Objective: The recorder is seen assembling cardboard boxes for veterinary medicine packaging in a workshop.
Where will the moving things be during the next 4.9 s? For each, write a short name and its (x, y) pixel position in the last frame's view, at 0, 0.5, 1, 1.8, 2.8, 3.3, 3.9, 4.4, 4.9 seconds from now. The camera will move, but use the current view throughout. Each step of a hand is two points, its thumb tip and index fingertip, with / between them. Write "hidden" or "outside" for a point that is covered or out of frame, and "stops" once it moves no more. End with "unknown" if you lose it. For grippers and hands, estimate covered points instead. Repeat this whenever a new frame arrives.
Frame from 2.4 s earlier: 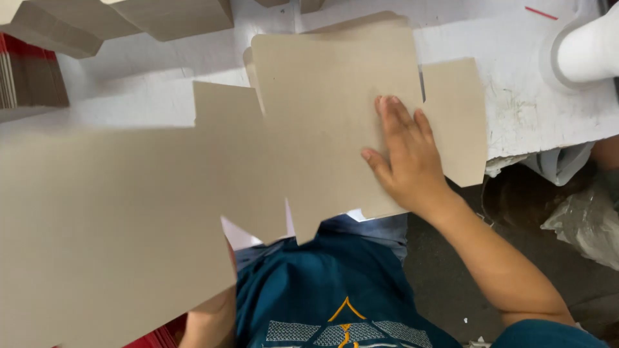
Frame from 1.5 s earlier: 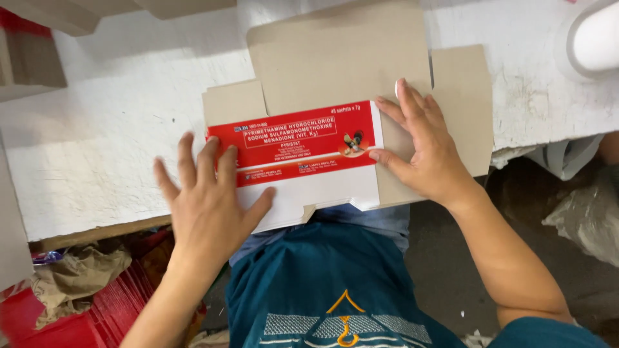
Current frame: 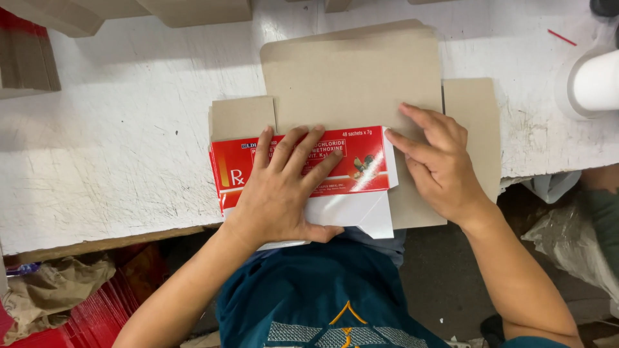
red and white medicine carton blank: (343, 135) (355, 129) (336, 129) (344, 140) (345, 133) (334, 168) (284, 202) hidden hidden
red and white medicine carton blank: hidden hidden hidden hidden hidden hidden (341, 88) (321, 154) (359, 142)
left hand: (342, 233)/(335, 154) (338, 232)/(336, 151) (336, 234)/(336, 153) (331, 249)/(323, 157) (312, 205)/(298, 159) (395, 198)/(393, 150) (389, 201)/(385, 158) (372, 200)/(371, 171) (288, 207)/(277, 156)
right hand: (409, 155)/(389, 138) (497, 159)/(532, 117) (402, 167)/(428, 118) (400, 167)/(421, 118) (397, 163)/(419, 117) (422, 71)/outside (457, 168)/(415, 121) (383, 166)/(394, 116) (392, 154)/(421, 98)

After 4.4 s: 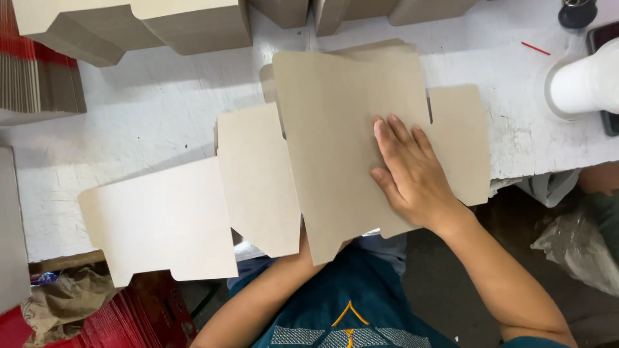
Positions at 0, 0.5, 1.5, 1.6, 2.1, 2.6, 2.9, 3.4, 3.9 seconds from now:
red and white medicine carton blank: (314, 164) (347, 149) (347, 147) (337, 146) (348, 146) (345, 146) (337, 147) stops
left hand: (366, 206)/(364, 179) (283, 212)/(272, 165) (348, 234)/(338, 151) (347, 235)/(336, 151) (347, 235)/(325, 141) (345, 231)/(333, 149) (344, 233)/(338, 157) stops
right hand: (373, 173)/(379, 125) (381, 161)/(403, 108) (383, 169)/(415, 103) (433, 149)/(464, 91) (584, 107)/outside outside (430, 163)/(418, 142) (397, 151)/(379, 141) (463, 171)/(458, 146)

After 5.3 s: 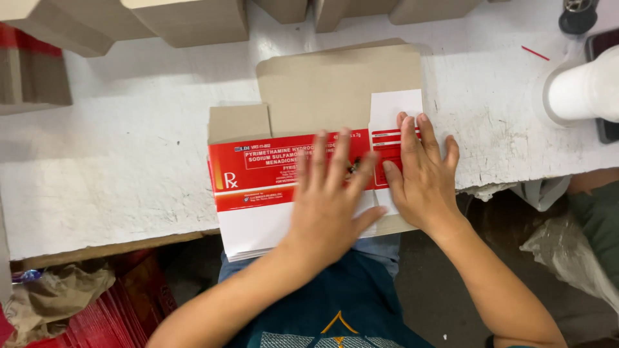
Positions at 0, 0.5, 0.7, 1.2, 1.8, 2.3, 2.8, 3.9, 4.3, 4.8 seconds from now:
red and white medicine carton blank: hidden hidden outside (293, 173) (312, 163) (335, 145) (339, 144) (337, 144) (335, 142) (330, 149)
left hand: (383, 216)/(372, 153) (388, 202)/(381, 153) (388, 200)/(382, 152) (386, 199)/(381, 161) (353, 210)/(350, 182) (264, 213)/(238, 165) (269, 214)/(240, 166) (341, 234)/(325, 147) (333, 232)/(333, 150) (339, 239)/(334, 161)
right hand: (387, 165)/(408, 118) (390, 3)/outside outside (370, 245)/(344, 218) (377, 165)/(392, 120) (408, 147)/(430, 101) (363, 174)/(396, 117) (590, 114)/outside (611, 122)/outside (388, 158)/(376, 143)

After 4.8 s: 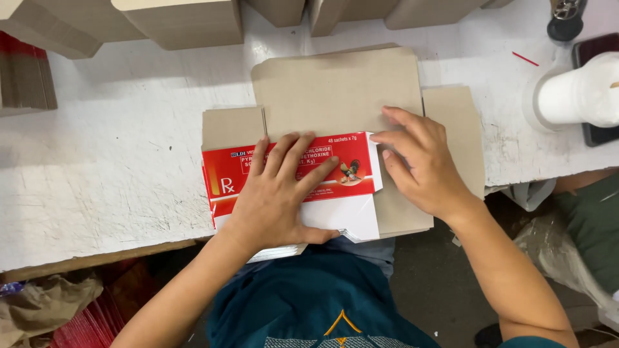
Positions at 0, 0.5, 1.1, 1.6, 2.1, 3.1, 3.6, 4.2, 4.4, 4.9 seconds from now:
red and white medicine carton blank: (329, 147) (329, 147) (331, 145) (319, 142) (316, 143) (317, 154) (317, 154) hidden hidden hidden
red and white medicine carton blank: hidden hidden hidden hidden hidden hidden (311, 178) (313, 150) (296, 164) (333, 141)
left hand: (338, 238)/(333, 159) (340, 243)/(333, 163) (335, 239)/(333, 160) (332, 237)/(331, 159) (336, 241)/(331, 159) (384, 202)/(373, 151) (359, 219)/(363, 192) (287, 212)/(278, 187) (261, 240)/(255, 191) (268, 216)/(261, 177)
right hand: (387, 155)/(375, 140) (391, 160)/(378, 150) (483, 158)/(512, 116) (384, 172)/(402, 126) (383, 169)/(400, 122) unknown

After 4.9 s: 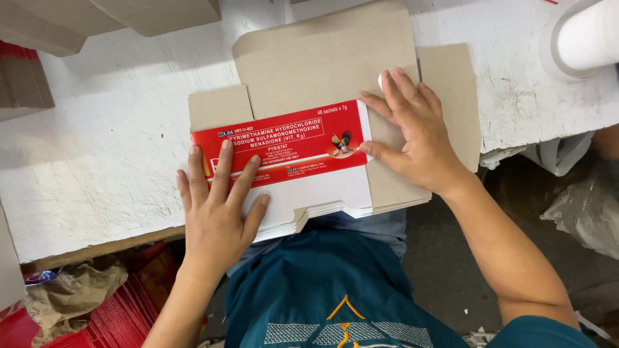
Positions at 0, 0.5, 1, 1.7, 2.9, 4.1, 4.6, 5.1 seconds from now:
red and white medicine carton blank: (324, 118) (326, 121) (328, 118) (314, 122) (320, 120) (306, 123) (308, 139) (308, 136)
left hand: (266, 198)/(255, 159) (266, 201)/(255, 159) (299, 197)/(275, 143) (328, 219)/(321, 123) (333, 217)/(323, 139) (355, 217)/(337, 134) (384, 183)/(371, 126) (383, 181)/(369, 126)
right hand: (358, 150)/(384, 74) (360, 154)/(382, 78) (360, 156)/(381, 78) (406, 120)/(417, 53) (480, 129)/(469, 91) (380, 143)/(398, 91) (382, 25)/outside unknown

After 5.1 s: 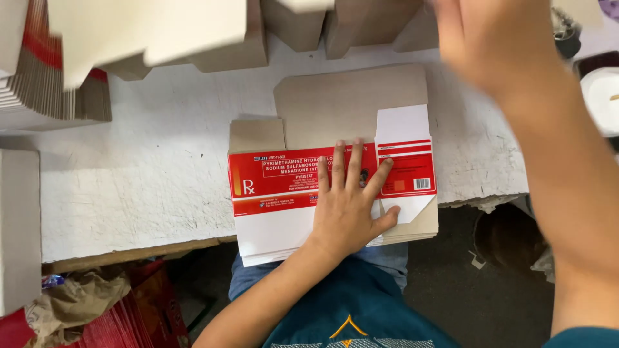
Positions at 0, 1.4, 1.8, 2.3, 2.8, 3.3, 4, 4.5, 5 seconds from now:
red and white medicine carton blank: hidden (314, 165) (353, 152) (347, 154) (359, 148) (361, 151) (347, 153) stops
left hand: (397, 208)/(388, 158) (308, 209)/(297, 168) (294, 211)/(278, 169) (345, 210)/(327, 150) (360, 239)/(361, 152) (362, 235)/(361, 155) (356, 232)/(357, 164) stops

